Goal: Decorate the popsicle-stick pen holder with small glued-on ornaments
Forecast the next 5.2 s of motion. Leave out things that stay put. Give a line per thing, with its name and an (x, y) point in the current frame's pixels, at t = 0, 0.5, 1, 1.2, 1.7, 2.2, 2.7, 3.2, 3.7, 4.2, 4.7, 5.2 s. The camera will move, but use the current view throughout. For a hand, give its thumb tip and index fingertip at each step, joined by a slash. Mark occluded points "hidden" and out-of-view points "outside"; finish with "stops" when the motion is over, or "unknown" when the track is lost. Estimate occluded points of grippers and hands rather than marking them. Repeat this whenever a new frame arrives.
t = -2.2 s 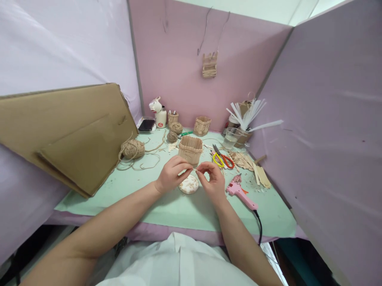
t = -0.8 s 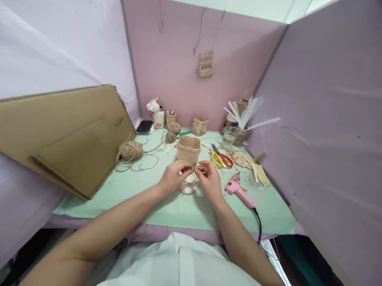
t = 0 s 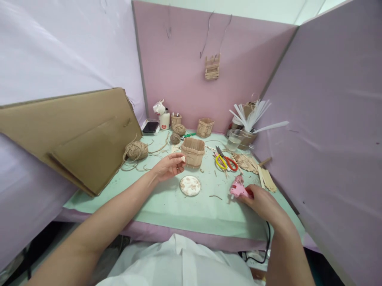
wide popsicle-stick pen holder: (193, 152) (193, 152) (193, 152) (193, 152) (193, 152) (193, 152) (193, 152) (193, 152) (193, 152) (193, 151) (195, 149) (195, 161)
pink hot glue gun: (240, 191) (226, 176) (214, 182) (214, 182) (213, 182) (213, 182) (213, 182) (235, 176) (236, 195) (234, 197) stops
small wooden petal ornament: (183, 159) (182, 162) (185, 167) (185, 167) (185, 167) (185, 168) (185, 168) (184, 163) (188, 164) (188, 164) (188, 146) hidden
left hand: (184, 159)/(184, 157) (181, 163)/(183, 160) (184, 168)/(186, 165) (184, 169)/(186, 166) (184, 169)/(186, 166) (184, 169)/(186, 166) (185, 169)/(186, 166) (185, 164)/(186, 163) (189, 168)/(189, 164) (189, 165)/(189, 162) (187, 147)/(188, 145) (195, 151)/(198, 151)
right hand: (240, 194)/(246, 196) (228, 182)/(217, 184) (216, 187)/(207, 193) (215, 187)/(207, 194) (215, 187)/(208, 195) (215, 187)/(209, 196) (213, 189)/(209, 195) (234, 185)/(231, 184) (237, 197)/(241, 186) (197, 158)/(204, 132) (200, 142)/(206, 132) (201, 152)/(203, 150)

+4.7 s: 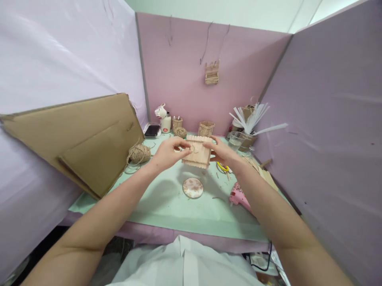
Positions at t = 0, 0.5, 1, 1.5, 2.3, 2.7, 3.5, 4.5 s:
wide popsicle-stick pen holder: (198, 152) (199, 164) (202, 166) (203, 172) (200, 176) (199, 177) (198, 180) (198, 185)
small wooden petal ornament: (192, 149) hidden hidden hidden hidden hidden (201, 170) (202, 175)
left hand: (191, 150)/(191, 148) (198, 154)/(201, 154) (198, 158)/(199, 159) (203, 164)/(204, 167) (197, 165)/(200, 168) (196, 165)/(197, 170) (180, 164)/(176, 155) (197, 190)/(182, 165)
right hand: (203, 144)/(208, 135) (204, 154)/(205, 152) (206, 158)/(208, 153) (210, 161)/(215, 151) (205, 165)/(206, 158) (204, 166)/(203, 166) (208, 167)/(205, 168) (209, 174)/(204, 175)

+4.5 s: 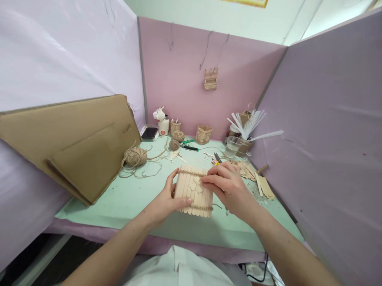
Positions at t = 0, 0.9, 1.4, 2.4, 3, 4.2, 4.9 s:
wide popsicle-stick pen holder: (194, 191) (197, 190) (198, 189) (203, 187) (203, 186) (196, 165) (196, 158)
small wooden petal ornament: (199, 181) (202, 182) (202, 184) hidden hidden (193, 156) hidden
left hand: (193, 197)/(178, 170) (194, 199)/(174, 168) (196, 204)/(174, 168) (197, 207)/(181, 162) (196, 206)/(180, 161) (188, 167)/(187, 157) (192, 174)/(187, 144)
right hand: (206, 180)/(201, 182) (210, 181)/(215, 161) (204, 182)/(216, 160) (214, 193)/(200, 158) (213, 190)/(200, 157) (217, 170)/(224, 146) (197, 172)/(209, 151)

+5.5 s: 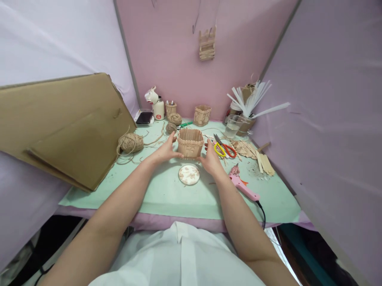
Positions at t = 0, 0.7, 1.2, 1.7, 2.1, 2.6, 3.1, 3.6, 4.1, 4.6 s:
small wooden petal ornament: hidden hidden hidden (190, 155) (193, 158) (195, 165) (194, 163) (195, 163) (187, 156) (184, 155)
left hand: (183, 156)/(179, 132) (192, 171)/(193, 174) (191, 172)/(191, 176) (192, 154)/(189, 146) (195, 157)/(193, 158) (197, 163)/(195, 166) (197, 163)/(194, 167) (197, 163)/(196, 166) (190, 155)/(189, 157) (185, 153)/(184, 154)
right hand: (198, 156)/(205, 138) (201, 152)/(201, 151) (202, 151)/(201, 150) (192, 155)/(193, 153) (196, 158)/(194, 158) (196, 165)/(193, 164) (198, 163)/(194, 163) (197, 163)/(193, 163) (232, 166)/(232, 162) (239, 186)/(242, 185)

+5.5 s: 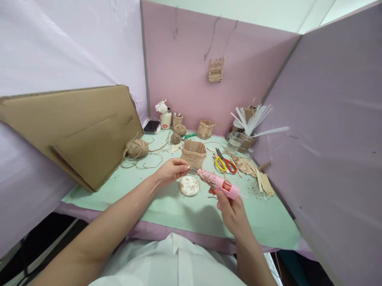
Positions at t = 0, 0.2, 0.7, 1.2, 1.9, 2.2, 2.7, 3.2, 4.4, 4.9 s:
pink hot glue gun: (220, 185) (219, 185) (219, 184) (219, 184) (219, 184) (219, 184) (226, 186) (236, 192) (244, 199) (244, 199)
small wooden petal ornament: (189, 168) (189, 168) (190, 168) (190, 169) (190, 169) (190, 169) (189, 165) (189, 165) (188, 150) (192, 150)
left hand: (189, 168)/(188, 167) (190, 168)/(189, 167) (190, 169)/(189, 168) (190, 169)/(190, 168) (190, 170)/(190, 168) (190, 170)/(190, 168) (190, 166)/(188, 165) (189, 165)/(188, 164) (190, 151)/(190, 151) (191, 150)/(193, 151)
right hand: (217, 190)/(210, 191) (218, 188)/(211, 193) (218, 187)/(212, 195) (217, 187)/(213, 195) (217, 187)/(213, 196) (217, 187)/(213, 196) (225, 192)/(221, 195) (234, 193)/(242, 182) (203, 147)/(212, 140) (202, 148)/(215, 142)

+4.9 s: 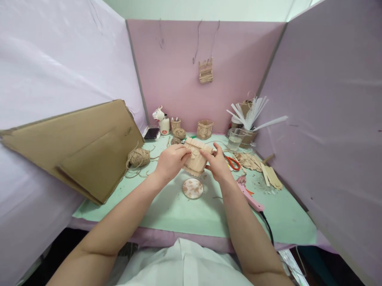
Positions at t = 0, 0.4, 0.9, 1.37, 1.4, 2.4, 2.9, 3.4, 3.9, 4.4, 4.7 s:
left hand: (189, 153)/(192, 154) (187, 151)/(190, 156) (186, 149)/(186, 154) (188, 150)/(187, 155) (188, 150)/(187, 155) (187, 150)/(189, 153) (183, 145)/(182, 138) (192, 161)/(187, 148) (194, 165)/(177, 146) stops
right hand: (200, 149)/(213, 141) (199, 149)/(210, 144) (197, 150)/(202, 149) (198, 150)/(199, 150) (198, 150)/(199, 150) (197, 151)/(195, 152) (199, 151)/(196, 152) (201, 152)/(206, 146) (197, 158)/(212, 146) (198, 159)/(210, 145) (201, 156)/(209, 145)

